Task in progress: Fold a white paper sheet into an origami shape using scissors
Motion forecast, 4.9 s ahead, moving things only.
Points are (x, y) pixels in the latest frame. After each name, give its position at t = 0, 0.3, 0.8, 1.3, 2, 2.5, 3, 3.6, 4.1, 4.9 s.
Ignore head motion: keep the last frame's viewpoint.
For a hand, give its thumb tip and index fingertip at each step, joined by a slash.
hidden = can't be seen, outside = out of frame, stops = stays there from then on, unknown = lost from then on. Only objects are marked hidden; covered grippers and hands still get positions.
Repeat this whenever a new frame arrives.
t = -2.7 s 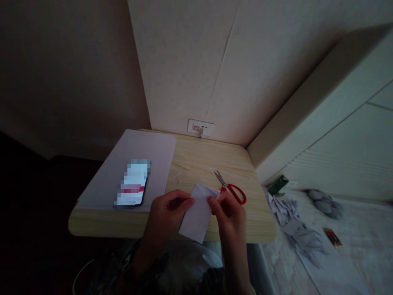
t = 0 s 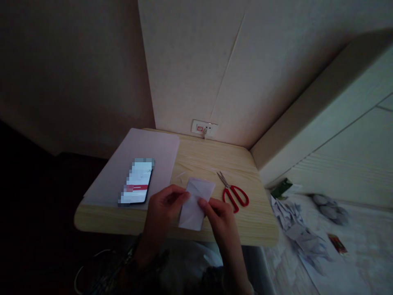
folded white paper: (195, 203) (195, 202) (194, 198) (199, 192) (202, 190) (201, 189) (203, 188) (197, 189) (193, 192) (192, 196)
left hand: (189, 195)/(187, 199) (187, 193)/(186, 198) (187, 192)/(186, 195) (190, 194)/(189, 197) (191, 200)/(191, 199) (192, 201)/(191, 201) (192, 204)/(192, 203) (192, 196)/(189, 198) (187, 191)/(184, 191) (187, 194)/(181, 197)
right hand: (199, 201)/(197, 217) (199, 199)/(198, 217) (199, 198)/(199, 217) (204, 199)/(201, 214) (206, 197)/(204, 214) (206, 198)/(203, 213) (200, 201)/(198, 202) (196, 204)/(196, 205) (198, 204)/(203, 216) (198, 201)/(197, 213)

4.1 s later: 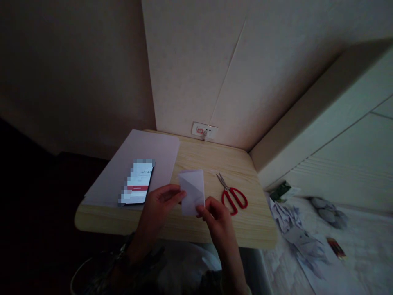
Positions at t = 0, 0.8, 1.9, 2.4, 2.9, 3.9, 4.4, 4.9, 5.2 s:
folded white paper: (192, 193) (191, 197) (192, 200) (192, 199) (193, 202) (196, 208) (197, 211) stops
left hand: (186, 192)/(183, 192) (186, 194)/(180, 198) (187, 196)/(181, 201) (188, 196)/(183, 199) (189, 198)/(184, 202) (191, 202)/(189, 206) (193, 204)/(187, 209) (191, 208)/(186, 208) (193, 206)/(191, 206)
right hand: (197, 204)/(202, 217) (197, 202)/(196, 214) (204, 197)/(203, 205) (200, 198)/(200, 202) (204, 198)/(203, 206) (204, 195)/(207, 210) (208, 195)/(204, 203) (205, 193)/(209, 200) (207, 194)/(210, 201)

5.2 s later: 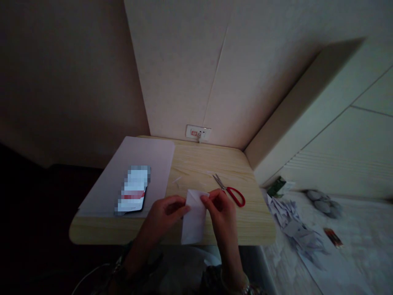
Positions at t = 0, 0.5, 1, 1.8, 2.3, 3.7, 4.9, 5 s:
folded white paper: (195, 216) (193, 219) (191, 220) (183, 205) (189, 206) stops
left hand: (191, 209)/(189, 209) (189, 206)/(186, 211) (187, 206)/(185, 211) (175, 196)/(173, 200) (183, 203)/(182, 200) (184, 198)/(183, 197) (189, 204)/(188, 204) (190, 204)/(189, 204)
right hand: (203, 196)/(207, 202) (199, 199)/(203, 207) (207, 195)/(206, 207) (188, 203)/(188, 216) (202, 200)/(199, 208) (201, 202)/(209, 200) (203, 201)/(201, 201) (204, 201)/(202, 200)

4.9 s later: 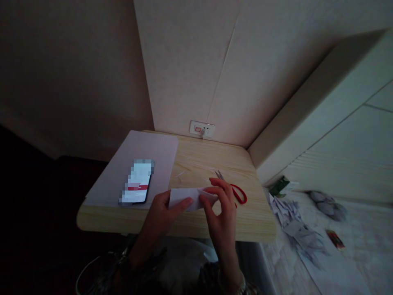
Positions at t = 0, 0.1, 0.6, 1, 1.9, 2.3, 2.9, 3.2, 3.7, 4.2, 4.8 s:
folded white paper: (193, 198) (192, 198) (190, 198) (189, 203) (187, 202) (185, 200) (186, 201) (191, 209) stops
left hand: (191, 198)/(189, 198) (192, 198)/(190, 198) (187, 191)/(187, 194) (189, 194)/(188, 194) (185, 191)/(183, 193) (183, 189)/(181, 194) (184, 192)/(182, 198) (192, 205)/(191, 203) (191, 203)/(191, 204) (195, 212)/(196, 205) (195, 204)/(194, 201)
right hand: (204, 196)/(203, 196) (206, 196)/(203, 195) (208, 196)/(205, 195) (207, 202)/(197, 195) (210, 210)/(201, 191) (196, 201)/(196, 201) (199, 200)/(205, 191) (206, 198)/(214, 194) (206, 199)/(208, 203) (207, 196)/(209, 201) (203, 196)/(209, 195)

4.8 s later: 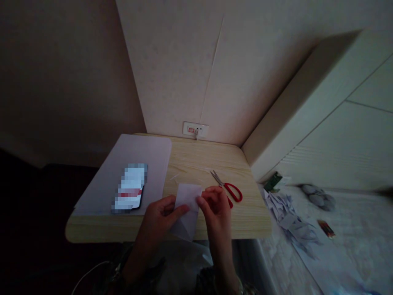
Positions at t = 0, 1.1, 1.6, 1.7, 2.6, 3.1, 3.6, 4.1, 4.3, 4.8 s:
folded white paper: (187, 211) (187, 214) (189, 211) (188, 213) (189, 206) (182, 193) stops
left hand: (191, 206)/(189, 203) (189, 206)/(187, 210) (184, 201)/(180, 212) (184, 201)/(180, 213) (186, 199)/(182, 196) (180, 191)/(174, 188) (179, 190)/(175, 187) (180, 191)/(175, 192) (181, 192)/(175, 195) (180, 192)/(177, 191)
right hand: (198, 198)/(204, 196) (192, 201)/(194, 208) (188, 201)/(190, 199) (187, 201)/(188, 198) (203, 194)/(203, 203) (201, 207)/(198, 194) (200, 209)/(191, 199) (197, 213)/(189, 198) (196, 213)/(188, 198) (192, 214)/(188, 200)

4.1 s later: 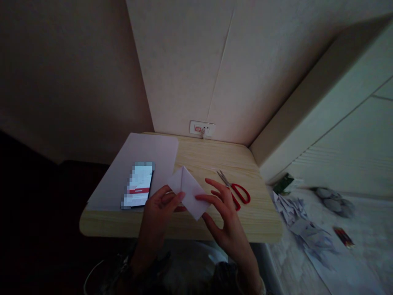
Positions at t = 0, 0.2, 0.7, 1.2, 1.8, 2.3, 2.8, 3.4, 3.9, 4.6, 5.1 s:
folded white paper: (189, 192) (190, 194) (191, 192) (191, 194) (193, 197) (197, 200) (195, 201) (193, 203) (191, 201) (185, 206) (178, 216)
left hand: (187, 192)/(182, 192) (188, 193)/(182, 195) (187, 192)/(184, 191) (188, 192)/(185, 191) (193, 197)/(190, 195) (198, 204)/(196, 197) (196, 204)/(192, 196) (195, 203)/(191, 197) (189, 199)/(188, 195) (191, 201)/(186, 194) (190, 209)/(184, 205)
right hand: (203, 214)/(196, 198) (203, 215)/(195, 198) (199, 215)/(195, 201) (191, 220)/(193, 203) (204, 200)/(202, 203) (209, 197)/(206, 202) (205, 198)/(209, 196) (202, 200)/(202, 205) (197, 203)/(203, 214) (189, 207)/(190, 220) (184, 214)/(189, 231)

